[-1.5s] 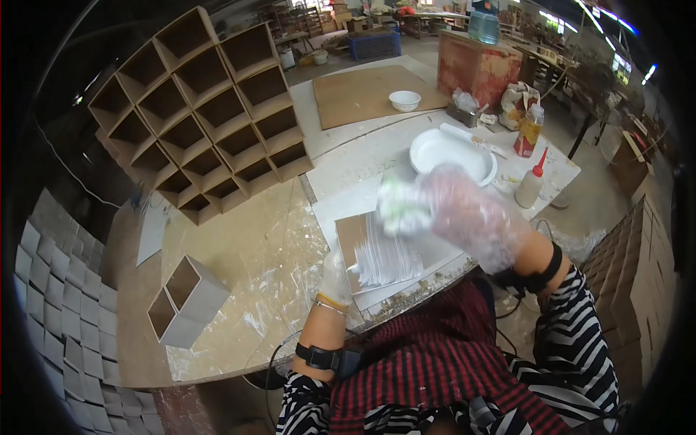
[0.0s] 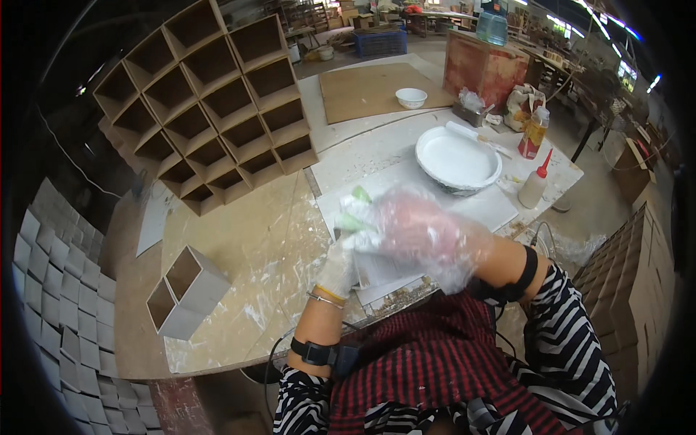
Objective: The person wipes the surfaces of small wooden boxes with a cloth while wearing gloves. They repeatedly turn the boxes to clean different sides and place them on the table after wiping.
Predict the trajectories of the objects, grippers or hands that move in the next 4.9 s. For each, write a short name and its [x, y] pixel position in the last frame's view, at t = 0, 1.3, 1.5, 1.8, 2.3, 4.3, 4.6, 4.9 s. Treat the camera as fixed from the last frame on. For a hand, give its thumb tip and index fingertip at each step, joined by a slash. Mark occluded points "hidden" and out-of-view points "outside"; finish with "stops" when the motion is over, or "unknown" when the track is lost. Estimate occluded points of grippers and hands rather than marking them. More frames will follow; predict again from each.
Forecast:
small wooden box: [378, 268] [353, 226] [365, 245] [364, 248] hidden [360, 217] [358, 220] [355, 210]
paint-soaked green cloth: [359, 217] [371, 249] [386, 162] [382, 199] [353, 178] [363, 263] [358, 262] [359, 245]
left hand: [348, 220]/[370, 213] [325, 216]/[359, 205] [316, 224]/[340, 215] [317, 224]/[345, 215] unknown
right hand: [363, 251]/[342, 232] [382, 263]/[369, 248] [382, 188]/[369, 164] [384, 215]/[370, 203] [354, 200]/[333, 186] [384, 284]/[359, 274] [373, 272]/[354, 257] [367, 256]/[344, 240]

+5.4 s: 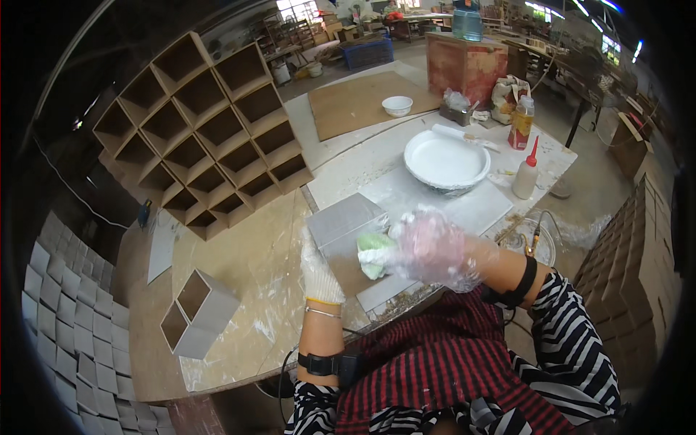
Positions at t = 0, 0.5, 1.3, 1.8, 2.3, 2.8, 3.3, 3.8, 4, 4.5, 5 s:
small wooden box: [348, 239] [357, 238] [343, 226] [344, 235] [343, 225] [343, 233] [354, 221] [375, 205] [368, 206] [360, 213] [362, 228]
paint-soaked green cloth: [375, 253] [398, 190] [407, 223] [396, 213] [382, 236] [444, 161] [448, 159] [425, 186] [410, 197] [406, 213] [407, 234]
left hand: [304, 225]/[331, 212] [303, 227]/[332, 213] [327, 236]/[331, 222] [317, 237]/[327, 221] [316, 236]/[330, 218] [310, 238]/[326, 219] [326, 222]/[344, 207] [355, 199]/[371, 188] [347, 207]/[366, 190] [338, 212]/[358, 195] [343, 219]/[359, 207]
right hand: [394, 259]/[372, 251] [398, 218]/[384, 192] [402, 227]/[394, 212] [388, 228]/[378, 210] [374, 259]/[362, 240] [444, 162]/[448, 161] [453, 162]/[454, 156] [417, 190]/[410, 184] [410, 212]/[401, 199] [394, 227]/[389, 211] [412, 246]/[402, 239]

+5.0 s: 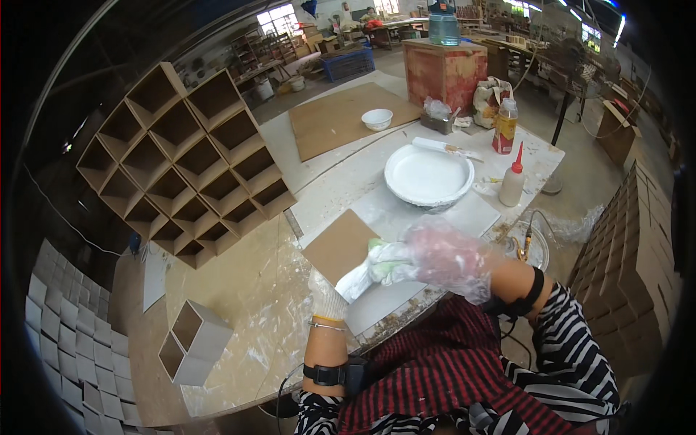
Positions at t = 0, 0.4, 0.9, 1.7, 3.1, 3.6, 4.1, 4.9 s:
small wooden box: [346, 252] [341, 264] [343, 270] [353, 271] [348, 272] [348, 270] [357, 264] [372, 279]
paint-soaked green cloth: [387, 262] [373, 268] [358, 276] [337, 278] [377, 280] [373, 268] [359, 305] [334, 212]
left hand: [326, 246]/[341, 231] [332, 255]/[349, 244] [336, 266]/[353, 256] [342, 264]/[359, 253] [316, 262]/[339, 250] [319, 262]/[341, 249] [338, 266]/[361, 259] [337, 267]/[354, 261]
right hand: [394, 274]/[383, 266] [382, 270]/[363, 260] [369, 279]/[350, 275] [361, 289]/[331, 284] [386, 295]/[371, 283] [387, 288]/[366, 281] [370, 307]/[352, 298] [338, 235]/[319, 227]

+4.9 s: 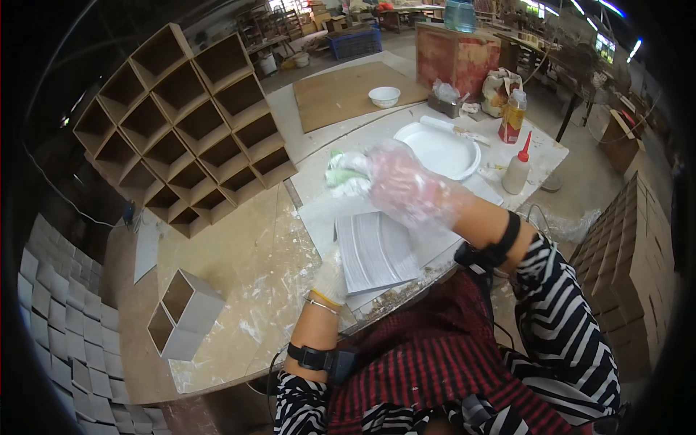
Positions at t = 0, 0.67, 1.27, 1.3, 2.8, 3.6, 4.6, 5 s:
small wooden box: [375, 252] [364, 232] [352, 232] [351, 234] [329, 233] [327, 236] [358, 251] [362, 254]
paint-soaked green cloth: [348, 175] [344, 275] [420, 194] [418, 200] [381, 219] [372, 250] [323, 190] [312, 190]
left hand: [341, 236]/[358, 232] [348, 240]/[364, 233] [311, 228]/[327, 215] [308, 230]/[323, 217] [299, 238]/[316, 219] [297, 240]/[320, 220] [320, 235]/[345, 224] [322, 236]/[345, 226]
right hand: [350, 199]/[330, 189] [360, 277]/[337, 266] [436, 169]/[415, 162] [436, 176]/[416, 167] [376, 238]/[357, 232] [376, 260]/[363, 238] [330, 224]/[303, 209] [321, 214]/[305, 211]

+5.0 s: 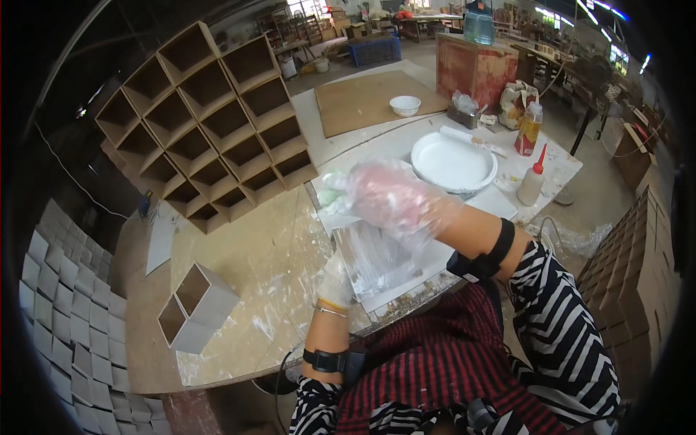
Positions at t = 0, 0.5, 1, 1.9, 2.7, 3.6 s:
paint-soaked green cloth: [334, 192] [331, 194] [332, 196] [369, 219] [337, 200] [342, 239]
right hand: [342, 216]/[326, 213] [354, 205]/[340, 199] [330, 213]/[330, 195] [381, 238]/[362, 231] [340, 221]/[327, 213] [353, 256]/[328, 252]

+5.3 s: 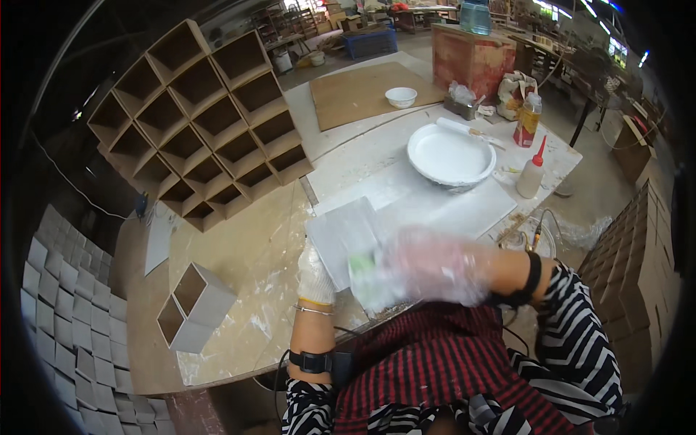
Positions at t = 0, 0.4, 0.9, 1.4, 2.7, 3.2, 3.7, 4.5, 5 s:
small wooden box: [346, 241] [365, 257] [367, 241] [359, 256] [342, 243] [360, 246] [372, 250] [351, 248] [366, 255]
paint-soaked green cloth: [372, 277] [352, 234] [412, 216] [382, 212] [371, 251] [328, 205] [330, 218] [377, 239] [377, 214]
left hand: [309, 225]/[332, 212] [325, 224]/[343, 217] [333, 234]/[348, 222] [316, 250]/[332, 238] [321, 228]/[340, 213] [313, 228]/[333, 213] [334, 231]/[354, 220] [327, 237]/[349, 225] [325, 242]/[345, 229]
right hand: [395, 271]/[363, 280] [369, 249]/[339, 255] [417, 209]/[412, 201] [377, 224]/[362, 197] [385, 263]/[366, 243] [332, 219]/[317, 193] [339, 231]/[322, 218] [386, 256]/[366, 241] [388, 235]/[367, 228]

